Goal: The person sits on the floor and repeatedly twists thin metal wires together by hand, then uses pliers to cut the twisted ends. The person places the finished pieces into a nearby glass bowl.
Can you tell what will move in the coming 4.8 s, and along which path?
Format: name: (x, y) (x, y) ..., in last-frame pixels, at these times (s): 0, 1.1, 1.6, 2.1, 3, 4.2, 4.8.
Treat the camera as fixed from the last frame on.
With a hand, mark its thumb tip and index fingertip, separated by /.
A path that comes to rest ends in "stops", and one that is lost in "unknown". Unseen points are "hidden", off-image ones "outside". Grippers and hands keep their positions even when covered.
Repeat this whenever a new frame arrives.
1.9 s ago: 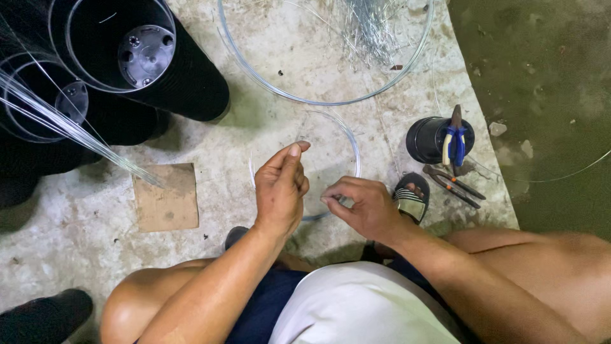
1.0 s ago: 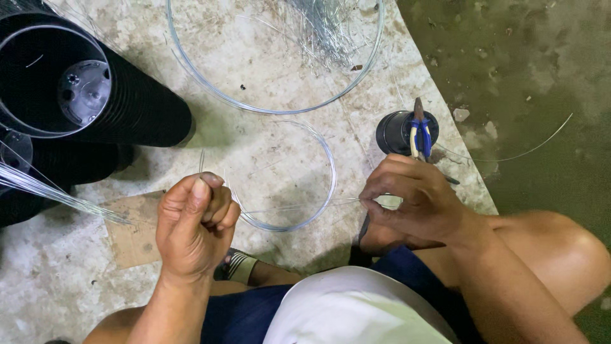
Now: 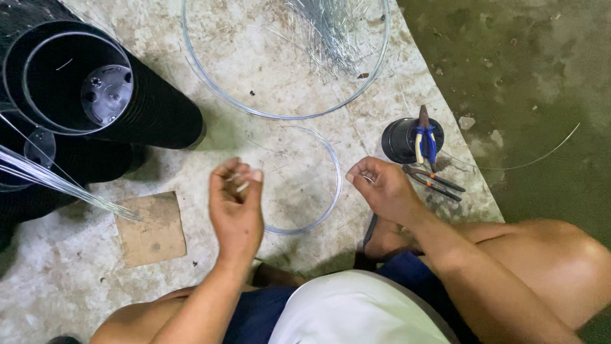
single thin metal wire: (301, 175) (297, 181) (321, 196) (321, 205) (324, 209) (323, 208) (323, 215)
left hand: (259, 172)/(245, 159) (317, 197)/(319, 195) (316, 201)/(317, 205) (320, 203)/(315, 220) (323, 209)/(316, 223) (320, 212)/(316, 224) (321, 218)/(324, 229)
right hand: (350, 177)/(351, 178) (332, 198)/(327, 200) (329, 200)/(327, 202) (328, 216)/(326, 207) (333, 218)/(330, 214) (330, 215)/(329, 211) (334, 229)/(328, 218)

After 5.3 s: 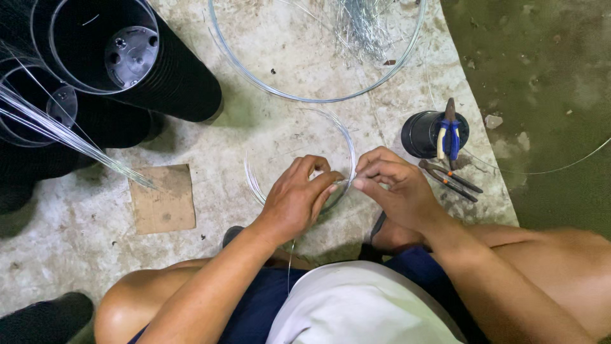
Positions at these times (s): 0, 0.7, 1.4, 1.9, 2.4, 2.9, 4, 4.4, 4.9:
single thin metal wire: (346, 181) (390, 167) (455, 147) (391, 156) (382, 163) (354, 158) (355, 154) (361, 157) (361, 153)
bundle of straight cut wires: (62, 134) (62, 134) (62, 134) (42, 123) (41, 124) outside (209, 183) (208, 193) (215, 185)
left hand: (335, 189)/(340, 177) (343, 197)/(339, 210) (152, 128)/(144, 128) (92, 104)/(77, 94) outside (116, 129)/(97, 115) (318, 183)/(321, 175) (330, 187)/(332, 181) (326, 180)/(322, 170)
right hand: (357, 187)/(358, 185) (465, 122)/(457, 134) (482, 130)/(481, 139) (404, 155)/(401, 157) (391, 163)/(392, 166) (414, 125)/(403, 130) (423, 115)/(412, 119) (409, 127)/(414, 124) (400, 130)/(399, 122)

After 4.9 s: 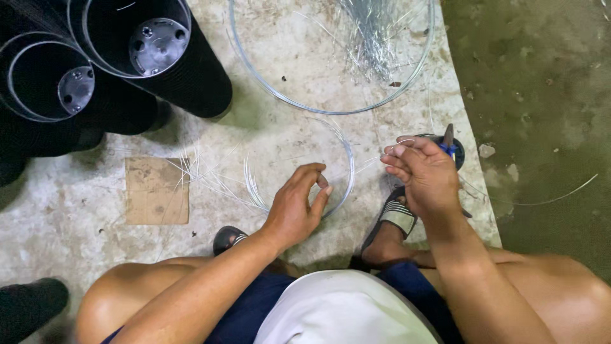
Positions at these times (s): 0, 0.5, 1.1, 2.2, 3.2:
bundle of straight cut wires: (221, 183) (228, 190) (215, 203) (207, 210) (218, 182)
left hand: (328, 190)/(324, 179) (335, 200)/(350, 206) (339, 196)/(354, 196) (339, 199)/(352, 200) (311, 187)/(317, 188)
right hand: (401, 150)/(400, 142) (419, 138)/(422, 132) (430, 135)/(436, 119) (423, 134)/(426, 127) (410, 147)/(402, 149)

